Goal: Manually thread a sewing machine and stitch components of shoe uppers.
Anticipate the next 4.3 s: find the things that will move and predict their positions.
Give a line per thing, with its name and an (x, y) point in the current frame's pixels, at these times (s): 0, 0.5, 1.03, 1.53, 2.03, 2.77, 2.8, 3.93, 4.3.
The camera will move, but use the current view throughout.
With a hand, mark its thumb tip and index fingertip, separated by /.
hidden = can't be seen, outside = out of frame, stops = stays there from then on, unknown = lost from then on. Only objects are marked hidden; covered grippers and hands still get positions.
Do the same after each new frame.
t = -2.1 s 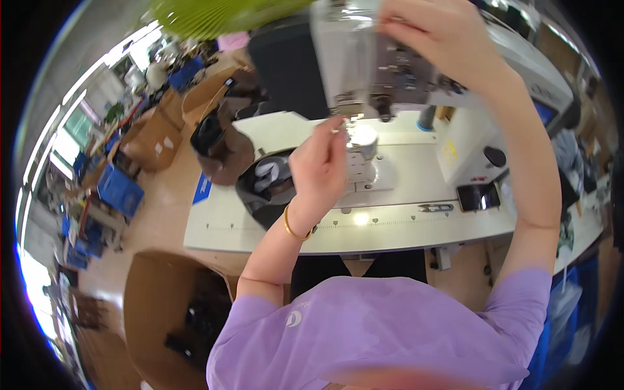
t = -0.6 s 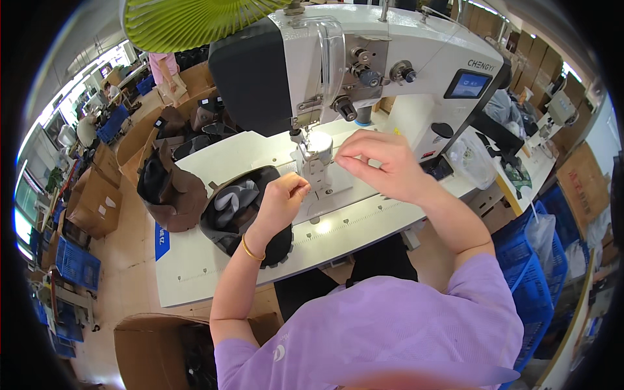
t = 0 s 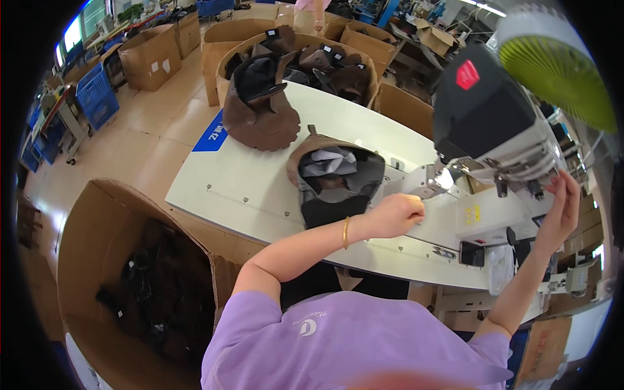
dark sewing thread: (428, 202) (424, 222) (465, 183) (464, 170) (457, 167) (454, 163) (453, 164) (428, 209) (401, 218)
left hand: (419, 218)/(417, 215) (417, 236)/(417, 233) (411, 227)/(415, 219) (477, 162)/(493, 136) (471, 150)/(489, 123) (480, 131)/(507, 115) (480, 130)/(506, 113) (441, 202)/(441, 194) (389, 240)/(390, 246)
right hand: (561, 183)/(560, 171) (458, 203)/(458, 192) (470, 191)/(471, 180) (456, 178)/(458, 169) (453, 178)/(455, 169) (453, 172)/(449, 168) (452, 173)/(447, 169) (410, 230)/(408, 226) (439, 256)/(444, 248)

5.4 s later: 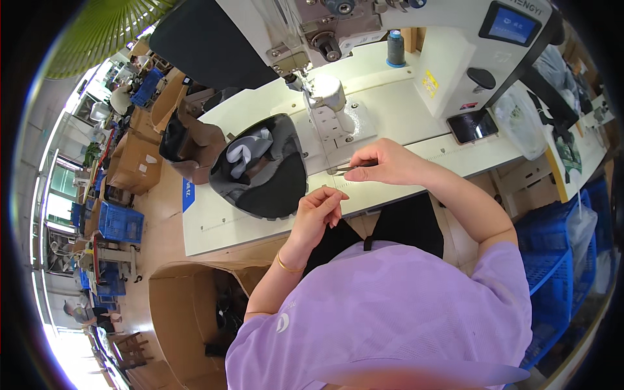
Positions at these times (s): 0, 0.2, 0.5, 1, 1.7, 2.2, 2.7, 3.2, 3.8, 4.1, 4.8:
metal thread snips: (351, 167) (354, 166) (360, 167) (352, 167) (342, 23) (327, 33) (317, 39) (313, 40) (454, 27) hidden hidden
dark sewing thread: (330, 171) (329, 170) (328, 166) (329, 168) (319, 175) (324, 184) (322, 180) (320, 177) (325, 171) (330, 168) (325, 171)
left hand: (336, 193)/(344, 198) (335, 193)/(343, 198) (334, 191)/(343, 196) (336, 193)/(343, 199) (319, 201)/(326, 195) (321, 193)/(323, 188) (320, 189)/(322, 183) (319, 185)/(321, 180) (324, 182)/(325, 179) (330, 178)/(329, 177) (323, 177)/(324, 177)
right hand: (347, 180)/(356, 177) (349, 177)/(362, 175) (352, 178)/(364, 177) (349, 183)/(361, 177) (319, 34)/(339, 14) (310, 49)/(339, 24) (306, 48)/(332, 29) (316, 42)/(326, 30) (406, 11)/outside unknown

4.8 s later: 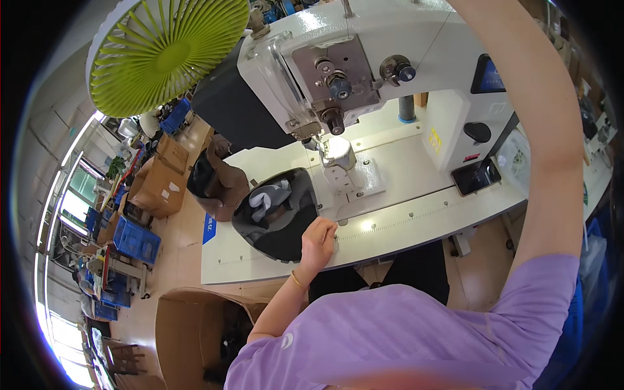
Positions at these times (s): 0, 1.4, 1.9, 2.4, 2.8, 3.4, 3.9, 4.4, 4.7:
metal thread snips: hidden hidden (375, 204) (360, 261) (360, 226) (394, 215) stops
dark sewing thread: (335, 222) (336, 235) (343, 225) (347, 229) (342, 221) (338, 193) (334, 169) (316, 169) (333, 176)
left hand: (334, 227)/(334, 227) (333, 240)/(334, 243) (350, 255)/(351, 259) (316, 211)/(325, 203) (338, 233)/(346, 232) (306, 345)/(305, 346) (328, 162)/(322, 157) (316, 187)/(310, 182) (304, 162)/(303, 154)

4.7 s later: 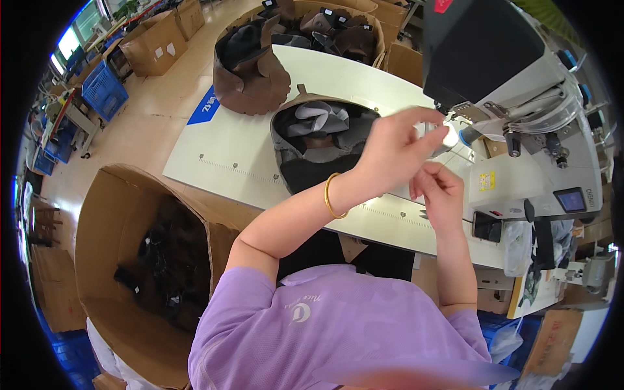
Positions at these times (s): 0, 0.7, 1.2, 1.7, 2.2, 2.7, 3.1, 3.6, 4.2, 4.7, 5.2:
dark sewing thread: (430, 156) (426, 196) (465, 124) (464, 122) (464, 117) (450, 108) (450, 106) (455, 111) (424, 159) (429, 181) (434, 152)
left hand: (439, 130)/(435, 118) (420, 203)/(419, 207) (444, 117)/(450, 110) (442, 116)/(450, 109) (452, 119)/(454, 109) (439, 109)/(445, 105) (437, 106)/(443, 107) (445, 111)/(448, 112) (422, 159)/(420, 163) (431, 177)/(432, 174) (426, 169)/(430, 163)
right hand: (419, 175)/(412, 164) (433, 197)/(434, 195) (473, 135)/(478, 135) (474, 131)/(480, 133) (469, 122)/(473, 122) (462, 119)/(466, 121) (459, 118)/(464, 120) (460, 120)/(464, 122) (455, 150)/(450, 142) (426, 188)/(417, 190) (455, 160)/(450, 150)

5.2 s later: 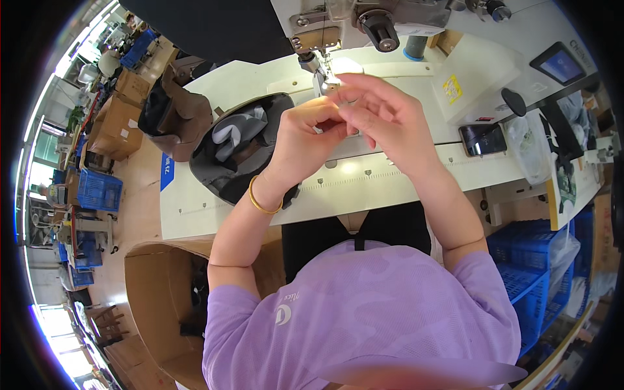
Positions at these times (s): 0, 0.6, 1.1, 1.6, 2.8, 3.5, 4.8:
metal thread snips: (395, 161) (395, 161) (395, 161) (395, 161) (395, 161) (402, 161) (373, 173)
dark sewing thread: (337, 103) (337, 106) (336, 108) (338, 145) (334, 127) (344, 118) (314, 69)
left hand: (347, 124)/(348, 115) (307, 72)/(290, 60) (315, 64)/(314, 59) (330, 156)/(333, 147) (319, 74)/(310, 66) (337, 107)/(341, 108) (304, 65)/(303, 60)

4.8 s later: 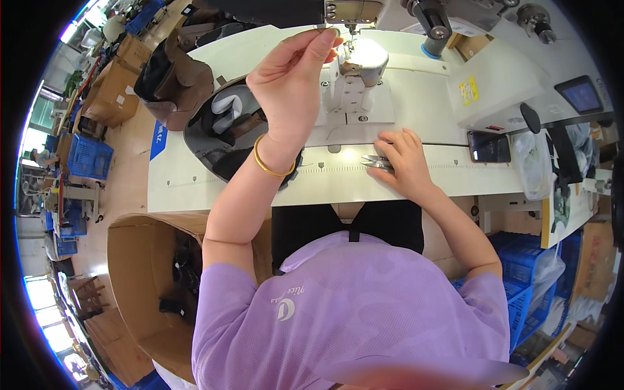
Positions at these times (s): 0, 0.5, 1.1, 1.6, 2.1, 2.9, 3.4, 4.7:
dark sewing thread: (339, 43) (345, 40) (347, 36) (346, 36) (343, 36) (347, 35) (348, 33) (346, 47)
left hand: (328, 38)/(328, 32) (331, 31)/(331, 27) (337, 30)/(337, 26) (332, 26)/(335, 24) (327, 28)/(326, 27) (330, 29)/(332, 26) (337, 30)/(337, 26) (329, 55)/(334, 48)
right hand: (374, 172)/(381, 146) (373, 170)/(381, 148) (377, 145)/(382, 126) (366, 57)/(372, 51) (365, 60)/(372, 51) (366, 61)/(370, 49) (359, 47)/(360, 37) (369, 62)/(367, 51)

